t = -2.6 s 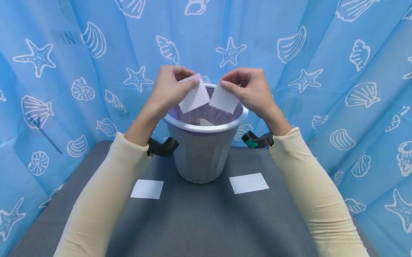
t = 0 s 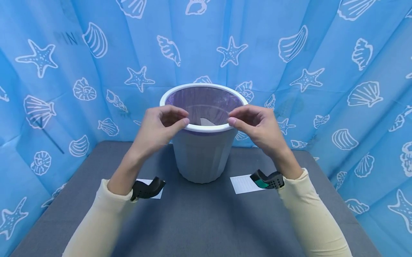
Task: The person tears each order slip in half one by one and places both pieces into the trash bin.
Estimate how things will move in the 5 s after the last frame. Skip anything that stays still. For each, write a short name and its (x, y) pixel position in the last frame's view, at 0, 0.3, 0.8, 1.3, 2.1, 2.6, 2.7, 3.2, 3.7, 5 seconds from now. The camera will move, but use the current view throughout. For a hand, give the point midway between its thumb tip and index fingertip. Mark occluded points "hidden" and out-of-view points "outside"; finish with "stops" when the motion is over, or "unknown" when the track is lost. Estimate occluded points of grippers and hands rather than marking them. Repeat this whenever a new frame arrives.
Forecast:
white order slip: (147, 186) (147, 186) (147, 186) (147, 186) (147, 186) (147, 186) (147, 186) (145, 193) (147, 194) (181, 199)
left hand: (192, 120) (192, 136) (192, 161) (190, 168) (164, 168) (144, 173) (142, 174) (142, 180) (143, 186) (181, 185)
right hand: (233, 120) (232, 138) (230, 162) (227, 169) (224, 172) (222, 174) (222, 175) (220, 177) (218, 179) (210, 181)

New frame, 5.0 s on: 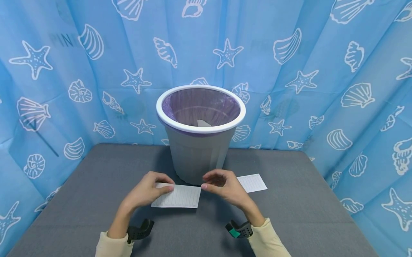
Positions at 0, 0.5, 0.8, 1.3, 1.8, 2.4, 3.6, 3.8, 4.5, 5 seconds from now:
white order slip: (177, 196) (191, 197) (195, 195) (197, 194) (198, 194) (198, 195) (195, 195) (193, 192) (190, 189) (181, 186)
left hand: (178, 187) (193, 188) (197, 186) (198, 185) (200, 185) (201, 185) (198, 182) (196, 181) (191, 177) (186, 174)

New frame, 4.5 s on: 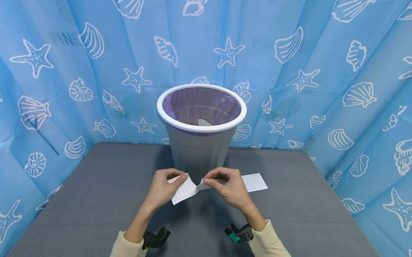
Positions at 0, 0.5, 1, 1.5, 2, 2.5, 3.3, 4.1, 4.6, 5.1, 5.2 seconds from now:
white order slip: (190, 188) (182, 186) (176, 186) (174, 176) (175, 138) (190, 97) (191, 86) hidden hidden hidden hidden
white order slip half: hidden hidden (214, 188) (223, 175) (231, 141) (228, 100) (218, 88) hidden hidden hidden hidden
left hand: (192, 176) (186, 173) (183, 171) (182, 159) (183, 120) (198, 78) (199, 66) (199, 81) (196, 103) (199, 134) (199, 138)
right hand: (209, 180) (211, 180) (215, 178) (225, 164) (233, 130) (228, 86) (219, 72) (224, 84) (235, 108) (239, 137) (238, 140)

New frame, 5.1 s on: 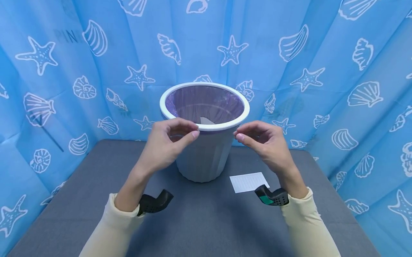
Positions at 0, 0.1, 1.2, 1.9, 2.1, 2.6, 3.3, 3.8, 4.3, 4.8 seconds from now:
white order slip: (249, 182) (249, 182) (249, 182) (249, 182) (249, 182) (249, 182) (246, 183) (248, 188) (244, 188) (225, 182)
left hand: (202, 132) (202, 136) (197, 164) (202, 170) (207, 173) (230, 181) (240, 182) (240, 186) (239, 183) (227, 174)
right hand: (242, 136) (241, 139) (242, 159) (255, 163) (257, 165) (258, 171) (254, 179) (253, 181) (248, 178) (234, 174)

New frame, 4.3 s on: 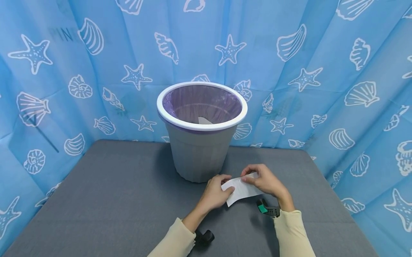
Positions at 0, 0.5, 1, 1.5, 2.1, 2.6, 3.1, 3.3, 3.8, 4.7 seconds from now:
white order slip: (242, 189) (226, 183) (213, 173) (205, 173) (204, 177) (202, 176) (201, 174) (200, 173) (196, 174) (184, 168)
left hand: (237, 183) (225, 174) (212, 165) (206, 164) (205, 166) (204, 163) (204, 163) (204, 163) (200, 160) (190, 154)
right hand: (246, 178) (232, 174) (219, 166) (212, 164) (210, 167) (210, 165) (210, 165) (210, 166) (211, 165) (216, 163)

